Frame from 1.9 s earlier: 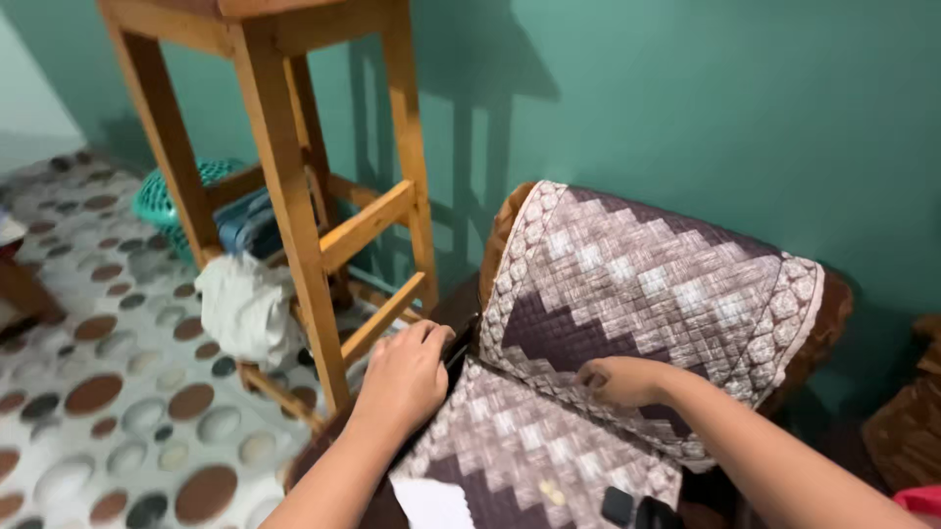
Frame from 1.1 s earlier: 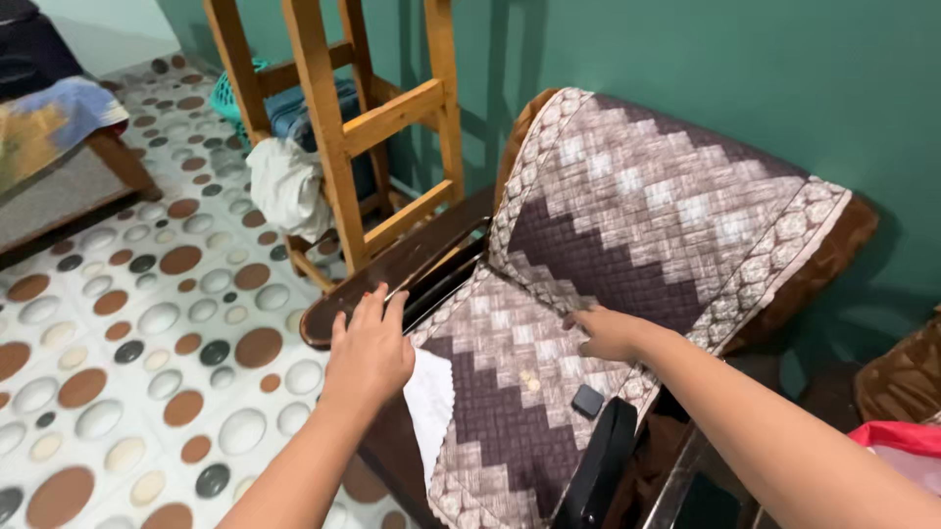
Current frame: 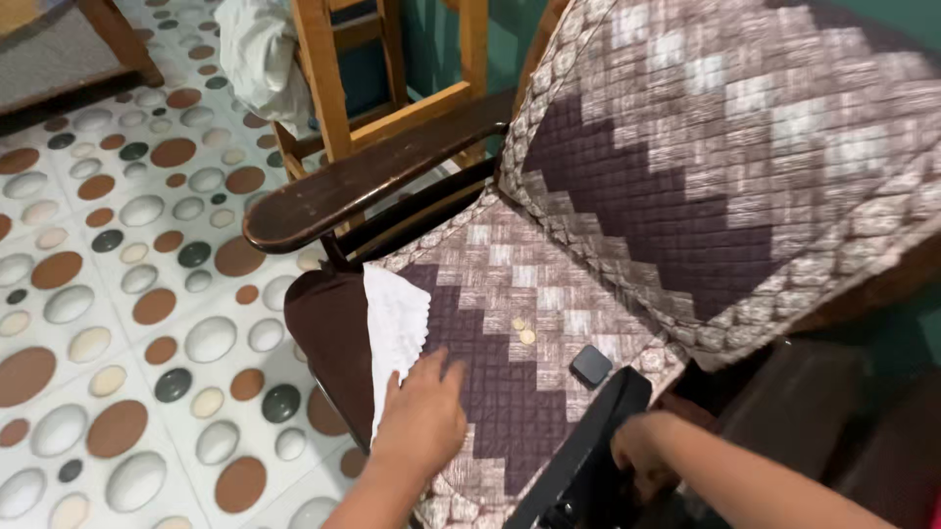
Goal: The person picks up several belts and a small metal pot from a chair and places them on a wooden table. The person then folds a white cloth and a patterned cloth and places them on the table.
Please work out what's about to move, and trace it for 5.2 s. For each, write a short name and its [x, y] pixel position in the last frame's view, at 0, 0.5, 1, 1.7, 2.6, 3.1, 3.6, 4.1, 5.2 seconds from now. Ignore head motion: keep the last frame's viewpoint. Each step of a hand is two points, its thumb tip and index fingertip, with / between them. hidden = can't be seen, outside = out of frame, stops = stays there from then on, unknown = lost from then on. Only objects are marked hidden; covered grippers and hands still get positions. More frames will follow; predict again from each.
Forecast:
dark brown cloth: [679, 419] [679, 419] [635, 458] [299, 224] outside outside outside outside [234, 26]
left hand: [452, 407]/[458, 364] [447, 424]/[453, 385] [458, 410]/[463, 370] [310, 295]/[232, 151] outside outside outside outside outside
right hand: [653, 476]/[645, 465] [660, 501]/[645, 502] [622, 422]/[611, 422] [397, 205]/[394, 203] outside outside outside outside outside

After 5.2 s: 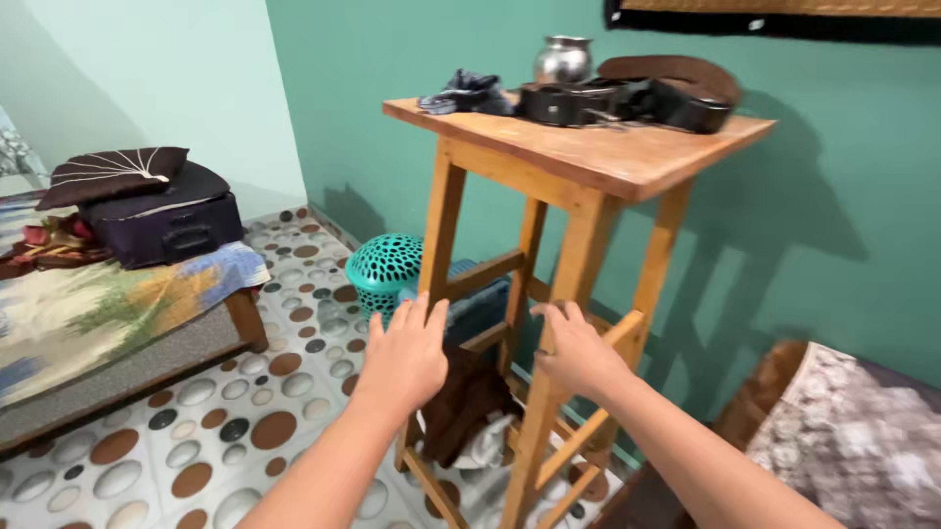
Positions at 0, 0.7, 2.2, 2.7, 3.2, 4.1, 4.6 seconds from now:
black leather belt: hidden hidden outside outside outside outside [788, 456]
left hand: [429, 344]/[437, 296] outside/[616, 481] outside outside outside outside outside/[650, 493]
right hand: [538, 355]/[536, 308] outside outside outside outside outside [856, 520]/[843, 480]

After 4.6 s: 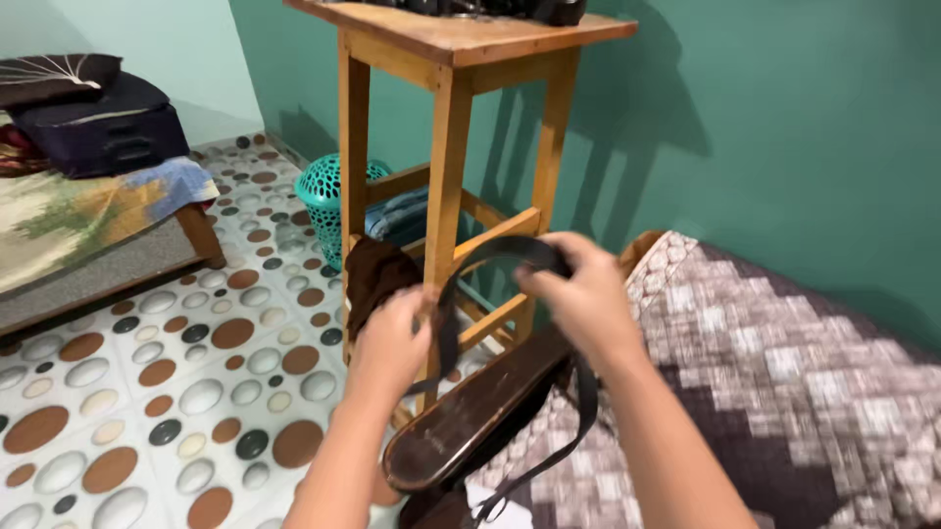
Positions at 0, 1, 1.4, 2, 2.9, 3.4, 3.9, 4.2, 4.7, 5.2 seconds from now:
black leather belt: [507, 250] [539, 272] [520, 273] [531, 237] [556, 271] [552, 266] [522, 262] [518, 257] [553, 306] [521, 318]
left hand: [425, 317]/[433, 288] [492, 253]/[500, 240] [467, 263]/[462, 240] [546, 288]/[540, 279] [509, 234]/[553, 262] [536, 242]/[548, 270] [499, 208]/[522, 210] [510, 199]/[526, 203] [566, 216]/[578, 287] [565, 267]/[541, 315]
right hand: [522, 274]/[527, 255] [561, 315]/[546, 273] [552, 331]/[545, 316] [567, 281]/[561, 279] [567, 240]/[555, 250] [564, 230]/[556, 243] [534, 290]/[553, 302] [536, 345]/[524, 332] [544, 312]/[542, 312] [568, 340]/[549, 321]

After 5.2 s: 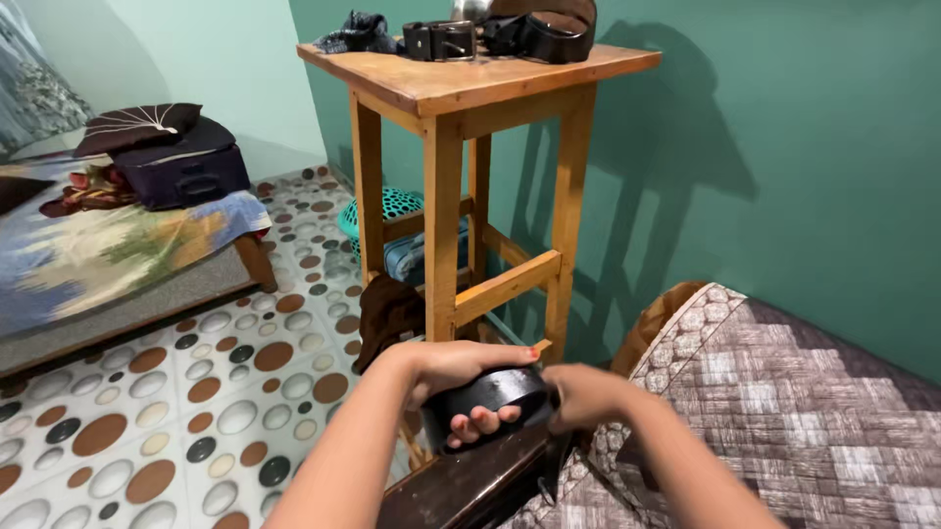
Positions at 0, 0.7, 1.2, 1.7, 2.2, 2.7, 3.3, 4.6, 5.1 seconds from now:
black leather belt: [488, 404] [484, 337] [488, 320] [454, 299] [480, 324] [500, 376] [437, 305] outside [459, 59]
left hand: [533, 354]/[494, 415] [542, 348]/[509, 402] [509, 284]/[531, 310] [409, 257]/[452, 257] [431, 236]/[468, 289] [533, 307]/[531, 374] [451, 234]/[499, 261] outside/[346, 22] [353, 61]/[367, 64]
right hand: [553, 429]/[536, 400] [557, 345]/[534, 314] [545, 329]/[559, 308] [474, 345]/[490, 314] [493, 461]/[478, 458] [566, 347]/[540, 307] [502, 296]/[471, 240] [338, 21]/[375, 23] [505, 88]/[503, 57]

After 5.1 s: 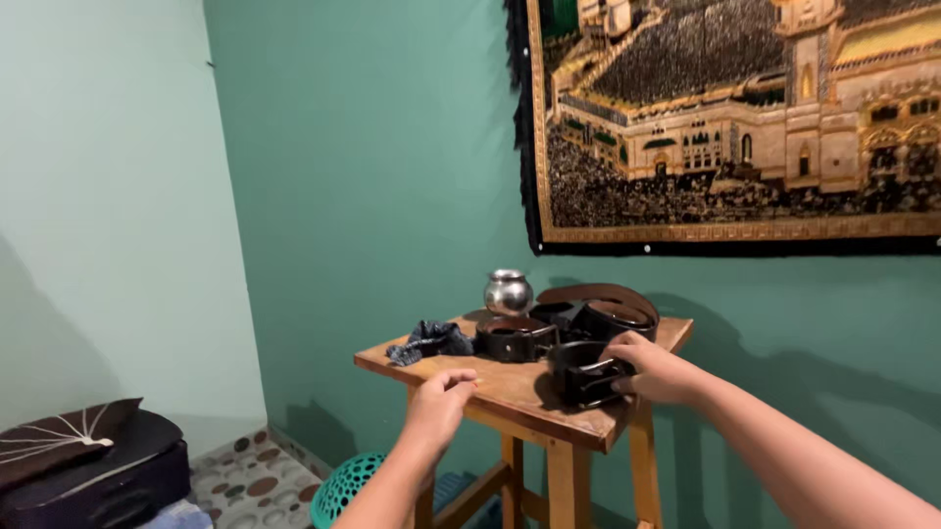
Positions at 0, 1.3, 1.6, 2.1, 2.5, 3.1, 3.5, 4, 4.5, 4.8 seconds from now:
left hand: [470, 382]/[473, 377] [551, 433]/[525, 403] [556, 455]/[528, 410] outside outside outside outside outside outside outside
right hand: [617, 385]/[602, 356] [619, 407]/[625, 356] [651, 443]/[636, 381] outside outside outside outside outside outside outside

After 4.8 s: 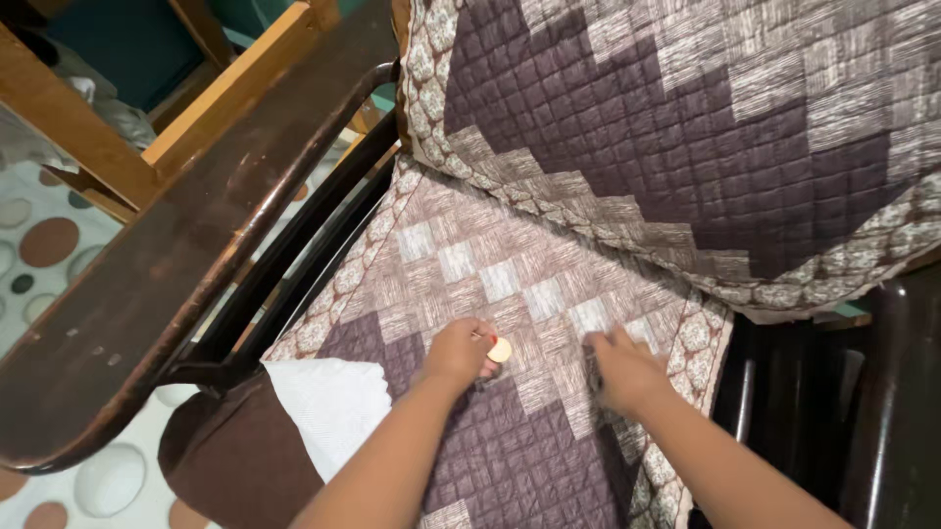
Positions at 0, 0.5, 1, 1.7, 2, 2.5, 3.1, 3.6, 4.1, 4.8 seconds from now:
small gold coins: [498, 350] [460, 251] hidden hidden hidden hidden hidden hidden hidden hidden
small black square case: [600, 367] [551, 248] hidden hidden hidden hidden hidden hidden hidden hidden
left hand: [492, 338]/[495, 339] [450, 239]/[463, 237] unknown
right hand: [594, 395]/[587, 343] [531, 296]/[523, 242] unknown

